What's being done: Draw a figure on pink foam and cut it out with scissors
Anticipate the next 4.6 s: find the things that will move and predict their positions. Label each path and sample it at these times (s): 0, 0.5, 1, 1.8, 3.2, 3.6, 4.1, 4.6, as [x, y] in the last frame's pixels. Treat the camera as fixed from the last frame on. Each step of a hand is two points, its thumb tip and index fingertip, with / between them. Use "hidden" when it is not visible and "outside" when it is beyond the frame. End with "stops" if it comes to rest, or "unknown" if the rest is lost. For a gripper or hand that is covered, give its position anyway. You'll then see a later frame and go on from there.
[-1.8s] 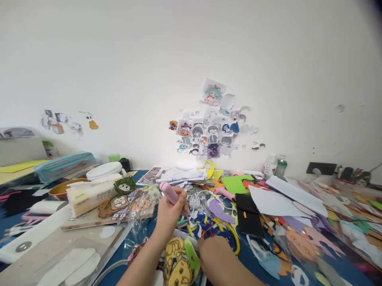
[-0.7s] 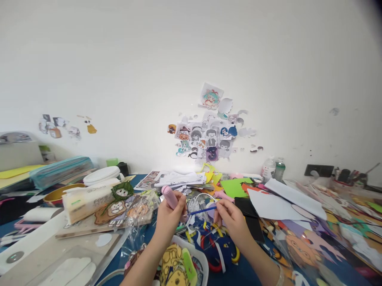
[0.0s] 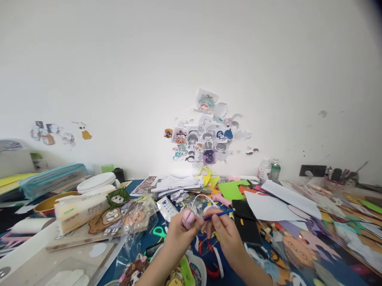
pink mini hair straightener: [189, 218] [197, 228] [199, 229] [203, 232] [205, 237] [176, 213] [185, 224] [189, 223]
thin blue pen: [217, 215] [209, 222] [217, 216] [214, 222] [225, 216] [213, 238] [198, 268] [200, 264]
left hand: [203, 218]/[196, 228] [211, 246]/[206, 213] [206, 243]/[206, 231] [210, 248]/[212, 224] [214, 253]/[214, 243] [190, 212]/[187, 198] [195, 240]/[200, 213] [203, 235]/[200, 220]
right hand: [213, 214]/[205, 220] [219, 219]/[212, 220] [221, 215]/[224, 217] [222, 222]/[224, 224] [233, 216]/[237, 218] [215, 217]/[217, 220] [193, 261]/[189, 233] [199, 247]/[194, 238]

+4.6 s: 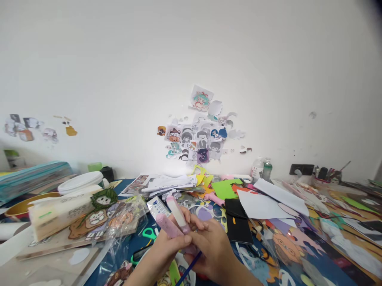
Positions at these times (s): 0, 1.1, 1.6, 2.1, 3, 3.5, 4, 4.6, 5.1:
pink mini hair straightener: [178, 226] [210, 202] [216, 206] [215, 201] stops
thin blue pen: [189, 269] [221, 207] [240, 204] [205, 241] [211, 232] [200, 252] [209, 238] [218, 226] [218, 226]
white tub of cartoon cutouts: [170, 276] [173, 267] [172, 266] [177, 256] [183, 238] [184, 229] [189, 218] [189, 215] [189, 215]
left hand: [192, 239]/[190, 222] [166, 255]/[173, 252] [164, 253]/[170, 252] [167, 237]/[169, 237] [161, 221]/[166, 220] [162, 223]/[166, 225] [172, 217]/[176, 216] [194, 227]/[198, 231] [197, 228]/[193, 242]
right hand: [188, 250]/[183, 240] [220, 206]/[220, 214] [234, 193]/[223, 204] [193, 234]/[188, 237] [203, 222]/[197, 221] [188, 264]/[179, 236] [193, 236]/[189, 228] [208, 211]/[199, 227] [215, 210]/[207, 227]

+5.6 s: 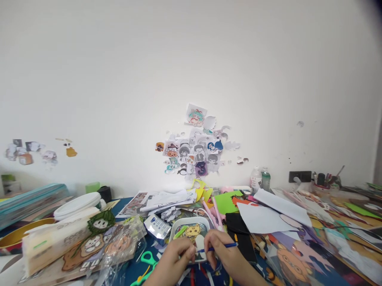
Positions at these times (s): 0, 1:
right hand: [212, 231]/[209, 248] [211, 230]/[206, 236]

